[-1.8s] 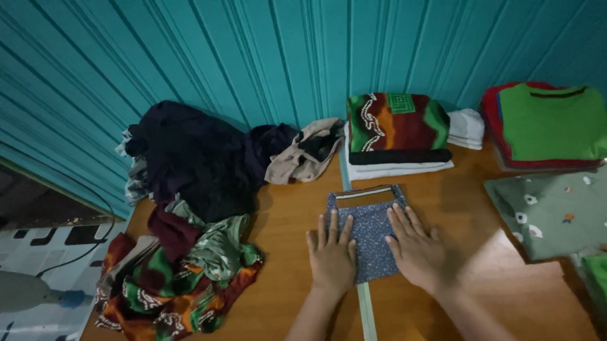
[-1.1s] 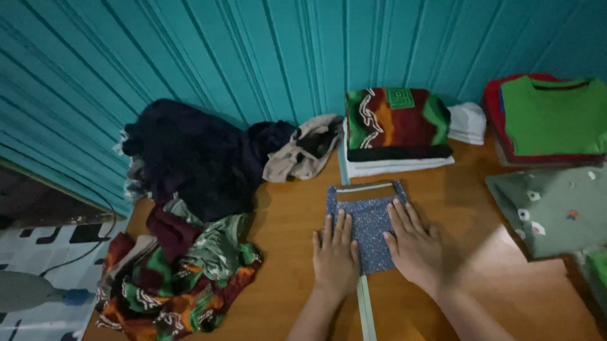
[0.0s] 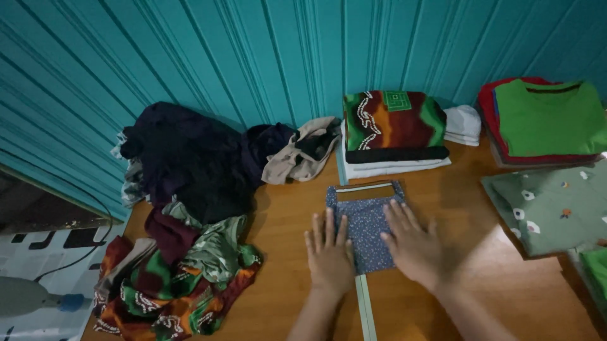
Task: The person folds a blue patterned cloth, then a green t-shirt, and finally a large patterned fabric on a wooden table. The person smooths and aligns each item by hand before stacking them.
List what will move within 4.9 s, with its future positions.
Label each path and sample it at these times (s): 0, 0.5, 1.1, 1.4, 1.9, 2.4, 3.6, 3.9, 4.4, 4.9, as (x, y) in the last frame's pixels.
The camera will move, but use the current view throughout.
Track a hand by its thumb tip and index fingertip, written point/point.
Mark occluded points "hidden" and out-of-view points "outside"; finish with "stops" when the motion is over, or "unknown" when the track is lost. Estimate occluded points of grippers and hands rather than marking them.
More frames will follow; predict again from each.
left hand: (352, 240)/(344, 213) (385, 248)/(385, 220) (354, 242)/(347, 215) (354, 241)/(349, 216) (355, 240)/(348, 216) (393, 242)/(385, 211) (377, 242)/(364, 215) (374, 248)/(365, 215) (345, 239)/(338, 214) (358, 239)/(350, 214)
right hand: (381, 231)/(387, 202) (389, 235)/(390, 207) (353, 251)/(355, 218) (384, 234)/(392, 205) (371, 240)/(377, 208) (388, 233)/(386, 206) (385, 238)/(390, 206) (359, 240)/(367, 209) (377, 235)/(385, 207) (379, 235)/(387, 207)

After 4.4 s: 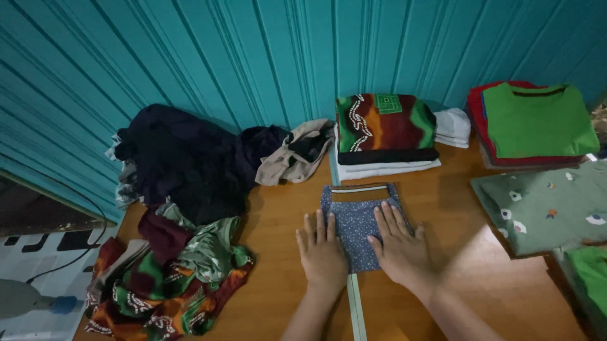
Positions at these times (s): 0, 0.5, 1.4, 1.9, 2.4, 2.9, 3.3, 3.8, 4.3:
left hand: (338, 239)/(331, 214) (351, 240)/(344, 215) (348, 241)/(340, 216) (347, 240)/(341, 215) (346, 240)/(340, 216) (324, 248)/(335, 209) (358, 243)/(350, 217) (344, 243)/(338, 218) (344, 242)/(337, 218)
right hand: (370, 235)/(378, 208) (371, 236)/(380, 207) (354, 244)/(363, 212) (371, 236)/(377, 207) (369, 235)/(371, 208) (372, 235)/(372, 207) (371, 235)/(372, 208) (338, 259)/(340, 227) (351, 251)/(354, 211)

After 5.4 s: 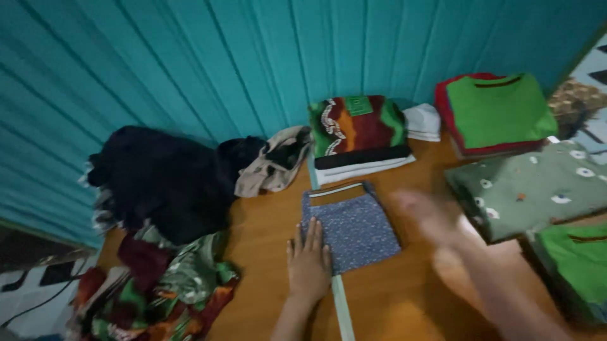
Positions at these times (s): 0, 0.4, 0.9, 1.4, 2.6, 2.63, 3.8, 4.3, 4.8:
blue speckled cloth: (350, 229) (350, 229) (350, 229) (350, 229) (350, 229) (350, 229) (346, 198) hidden hidden
folded green t-shirt: (499, 112) (499, 112) (497, 107) (499, 103) (343, 227) (341, 229) (360, 240) (470, 160) (516, 97)
left hand: (328, 247)/(319, 223) (328, 239)/(314, 214) (329, 238)/(313, 217) (330, 239)/(317, 220) (323, 231)/(318, 222) (323, 230)/(317, 221) (322, 237)/(312, 236) (406, 179)/(406, 162) (459, 119)/(456, 109)
right hand: (404, 204)/(393, 196) (509, 148)/(501, 146) (506, 122)/(503, 130) (512, 117)/(515, 129) (405, 240)/(385, 210) (396, 233)/(384, 210) (377, 241)/(378, 229) (489, 175)/(483, 172) (543, 105)/(534, 101)

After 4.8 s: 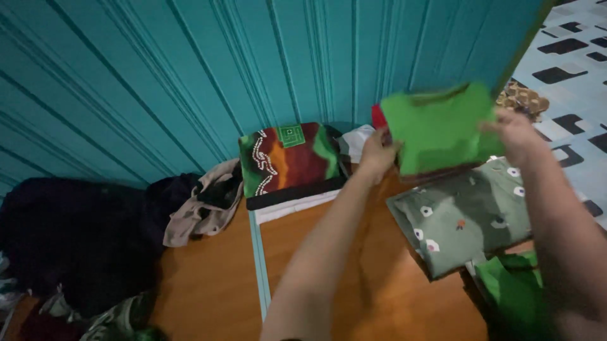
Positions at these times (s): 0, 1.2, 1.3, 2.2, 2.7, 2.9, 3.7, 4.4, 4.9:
folded green t-shirt: (442, 129) outside stops
green, maroon and orange patterned fabric: outside outside outside outside outside outside (241, 321) (256, 306) (265, 309)
small beige cloth: outside outside outside outside outside outside outside outside (142, 241)
left hand: (401, 142)/(398, 129) (319, 205)/(314, 181) (246, 220)/(238, 204) outside outside outside outside outside (198, 225)/(166, 200)
right hand: (483, 125)/(475, 119) (493, 155)/(531, 129) (484, 164)/(522, 135) (315, 296)/(309, 277) (313, 297)/(308, 281) (313, 297)/(309, 283) (303, 297)/(322, 249) (331, 273)/(327, 256) (323, 284)/(328, 263)

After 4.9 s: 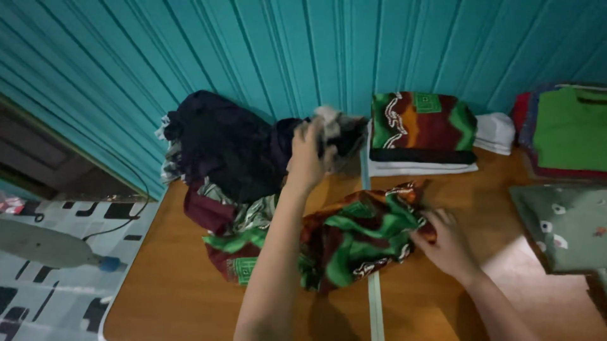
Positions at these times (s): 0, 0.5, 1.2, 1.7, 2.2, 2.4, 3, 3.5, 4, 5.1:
green, maroon and orange patterned fabric: (346, 242) (394, 238) (394, 252) (375, 246) (369, 252) (384, 274) (401, 278) (402, 270) (392, 250) (384, 230)
small beige cloth: (327, 128) (328, 153) stops
left hand: (331, 147)/(318, 117) (319, 250)/(331, 231) (283, 204)/(288, 193) (307, 277)/(299, 236) (316, 237)/(307, 230) (306, 248)/(302, 235) (317, 251)/(311, 246) (347, 175)/(339, 162) (310, 177)/(316, 163) (291, 209)/(288, 211)
right hand: (412, 231)/(419, 217) (506, 217)/(509, 184) (512, 210)/(496, 196) (505, 261)/(503, 234) (432, 242)/(445, 243) (480, 262)/(491, 261) (481, 225)/(469, 227) (438, 246)/(436, 216) (479, 213)/(472, 207) (447, 185)/(460, 182)

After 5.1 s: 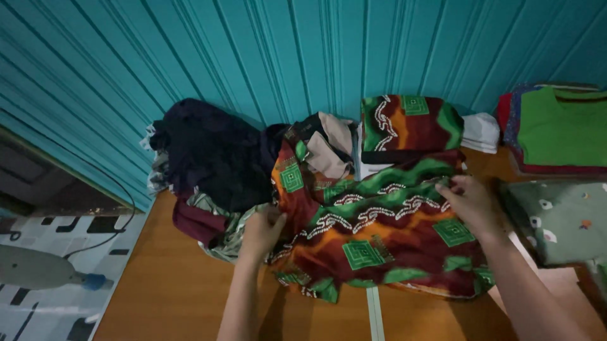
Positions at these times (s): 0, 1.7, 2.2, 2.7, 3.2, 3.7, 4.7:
green, maroon and orange patterned fabric: (379, 232) (381, 234) (354, 193) (355, 264) (363, 256) (363, 258) (358, 253)
left hand: (284, 215)/(281, 217) (290, 186)/(290, 187) (177, 224)/(140, 196) unknown
right hand: (438, 184)/(451, 181) (518, 180)/(520, 165) (547, 228)/(547, 217) (510, 256)/(497, 256) (420, 229)/(423, 221) (420, 243)/(420, 234) (432, 221)/(429, 215)

